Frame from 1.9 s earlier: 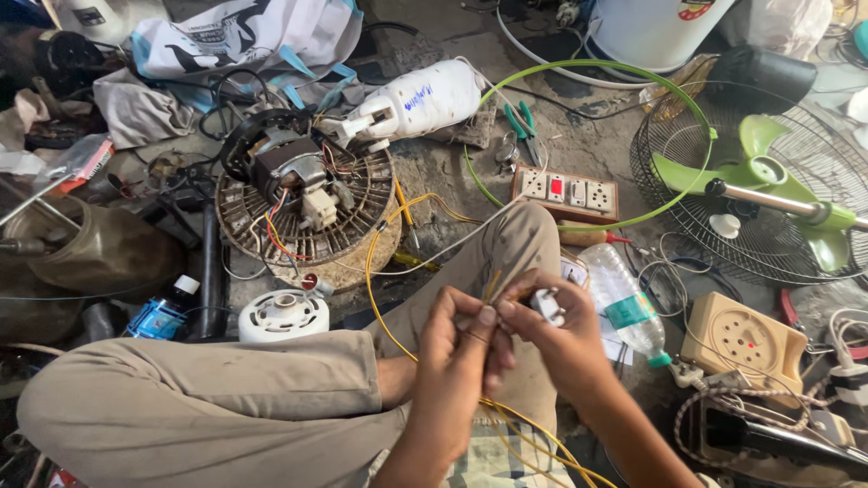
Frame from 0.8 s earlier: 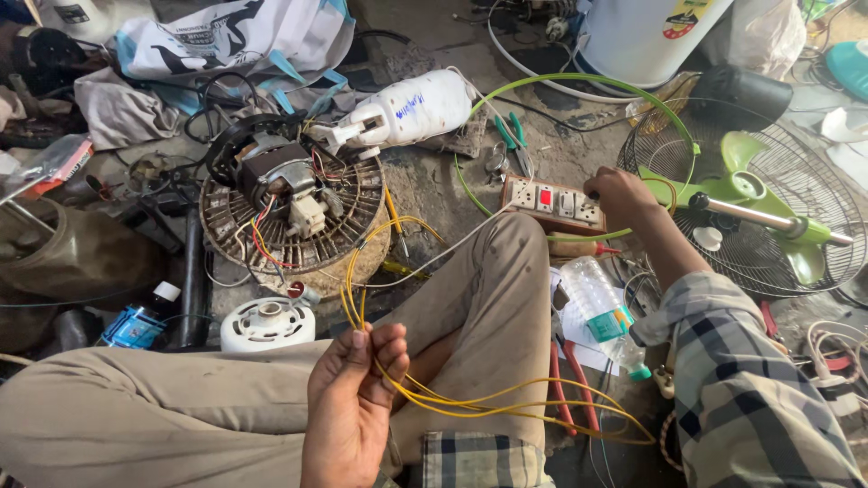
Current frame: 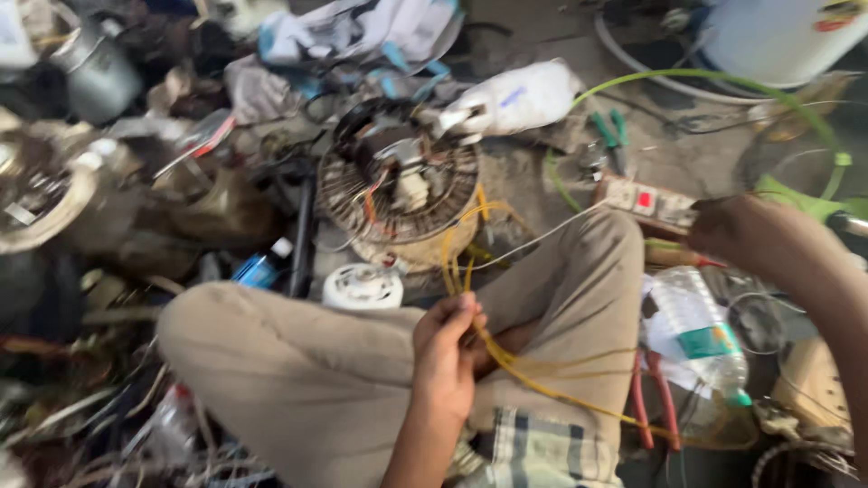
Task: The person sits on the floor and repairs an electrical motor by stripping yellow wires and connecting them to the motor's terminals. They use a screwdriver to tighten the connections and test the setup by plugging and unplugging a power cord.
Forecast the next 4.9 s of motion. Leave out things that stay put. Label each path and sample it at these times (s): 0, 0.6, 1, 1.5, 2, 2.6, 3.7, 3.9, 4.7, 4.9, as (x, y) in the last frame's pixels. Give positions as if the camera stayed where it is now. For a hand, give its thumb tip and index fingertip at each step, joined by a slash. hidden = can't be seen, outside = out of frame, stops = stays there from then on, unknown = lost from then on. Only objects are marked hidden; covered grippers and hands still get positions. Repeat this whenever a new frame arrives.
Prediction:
yellow test wires: (509, 363) (498, 367) (490, 371) (499, 409) (507, 424) (503, 426) (410, 393) stops
black power plug: (705, 207) (676, 216) stops
left hand: (467, 303)/(466, 302) (467, 298)/(467, 302) (459, 300)/(462, 306) (454, 307)/(456, 310) (451, 311)/(452, 317) (452, 315)/(451, 320) (311, 287)/(300, 294) (314, 287)/(304, 296) (362, 280)/(355, 284) (368, 278)/(360, 281)
right hand: (698, 244)/(703, 237) (504, 352)/(509, 334) (506, 346)/(504, 341) (547, 315)/(545, 305) (579, 306)/(562, 292) (580, 297)/(566, 293) (442, 294)/(442, 296) (434, 292)/(432, 292) stops

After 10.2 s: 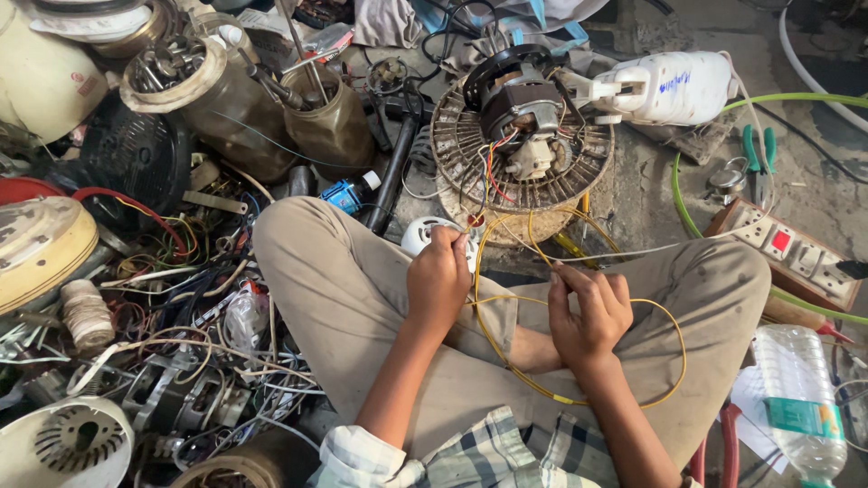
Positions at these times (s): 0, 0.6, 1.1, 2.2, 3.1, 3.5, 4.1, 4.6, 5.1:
left hand: (464, 237)/(456, 239) (473, 261)/(460, 263) (440, 249)/(430, 250) (445, 239)/(434, 242) (446, 251)/(436, 251) (442, 247)/(437, 250) (461, 228)/(451, 230) (453, 234)/(445, 237) (443, 243)/(435, 245)
right hand: (558, 271)/(560, 268) (554, 272)/(555, 268) (543, 279)/(543, 269) (545, 279)/(545, 272) (545, 285)/(545, 276) (552, 282)/(552, 275) (559, 278)/(560, 274) (553, 279)/(553, 274) (517, 276)/(515, 269)

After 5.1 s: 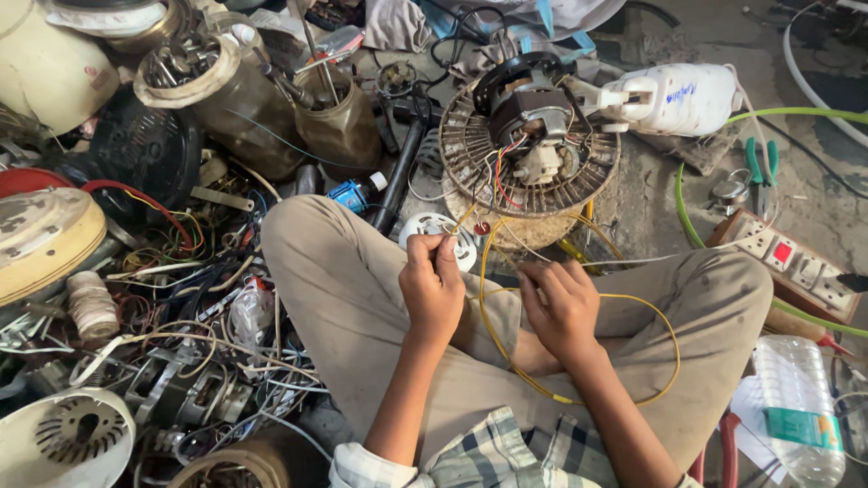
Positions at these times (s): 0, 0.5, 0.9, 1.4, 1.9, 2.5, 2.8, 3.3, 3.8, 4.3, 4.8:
right hand: (523, 276)/(522, 268) (507, 269)/(504, 260) (514, 268)/(511, 261) (516, 284)/(515, 278) (524, 268)/(520, 260) stops

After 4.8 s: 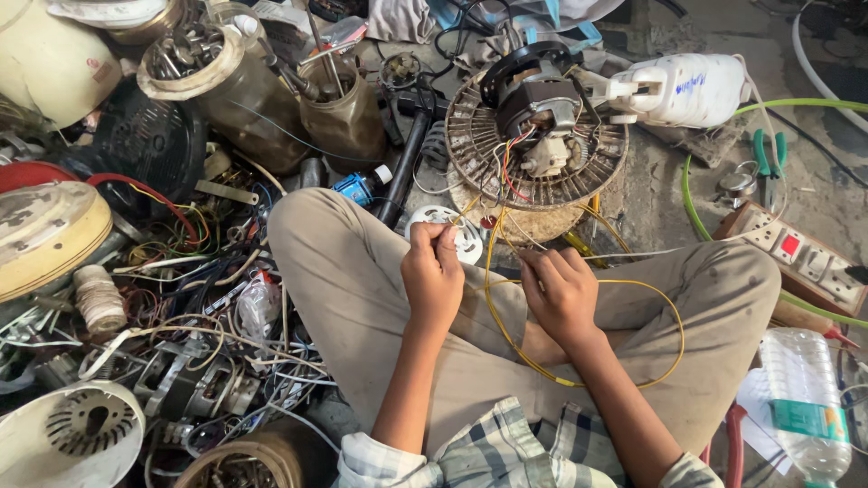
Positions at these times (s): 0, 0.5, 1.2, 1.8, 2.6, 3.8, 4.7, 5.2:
right hand: (525, 263)/(522, 256) (524, 262)/(520, 252) (528, 266)/(526, 258) (538, 255)/(538, 252) (538, 257)/(537, 253) (523, 261)/(520, 255) (564, 275)/(564, 270) (564, 272)/(563, 265)

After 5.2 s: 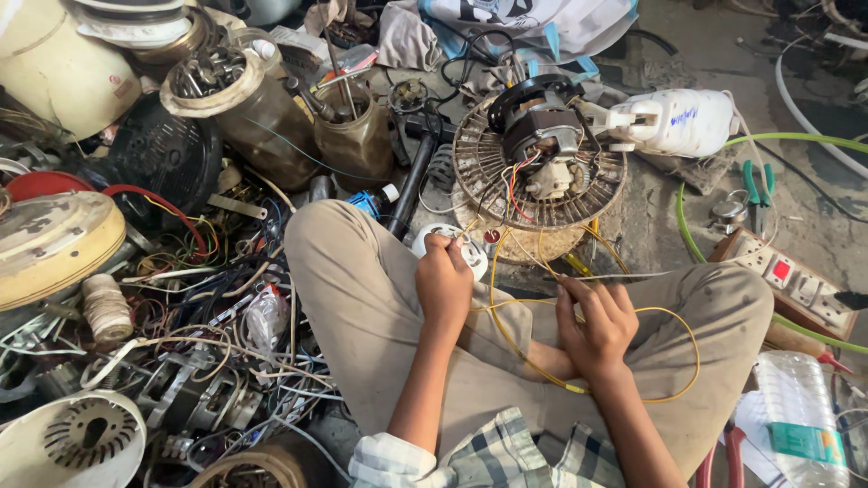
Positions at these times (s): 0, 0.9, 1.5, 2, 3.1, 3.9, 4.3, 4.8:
yellow test wires: (510, 344) (511, 341) (510, 342) (504, 338) (525, 353) (611, 335) (644, 318) (669, 287)
black power plug: (852, 300) (852, 300) (852, 300) (852, 300) (852, 300) (852, 300) (828, 296) (858, 299)
left hand: (457, 241)/(449, 246) (457, 239)/(450, 243) (455, 241)/(450, 244) (457, 241)/(449, 246) (464, 311)/(464, 312) (596, 299)/(602, 302) (621, 287)/(624, 293) (677, 262)/(679, 271)
right hand: (565, 287)/(565, 280) (556, 287)/(557, 279) (544, 292)/(545, 284) (531, 274)/(530, 265) (598, 343)/(607, 338) (665, 348)/(676, 334) (840, 311)/(859, 306) (839, 300)/(857, 305)

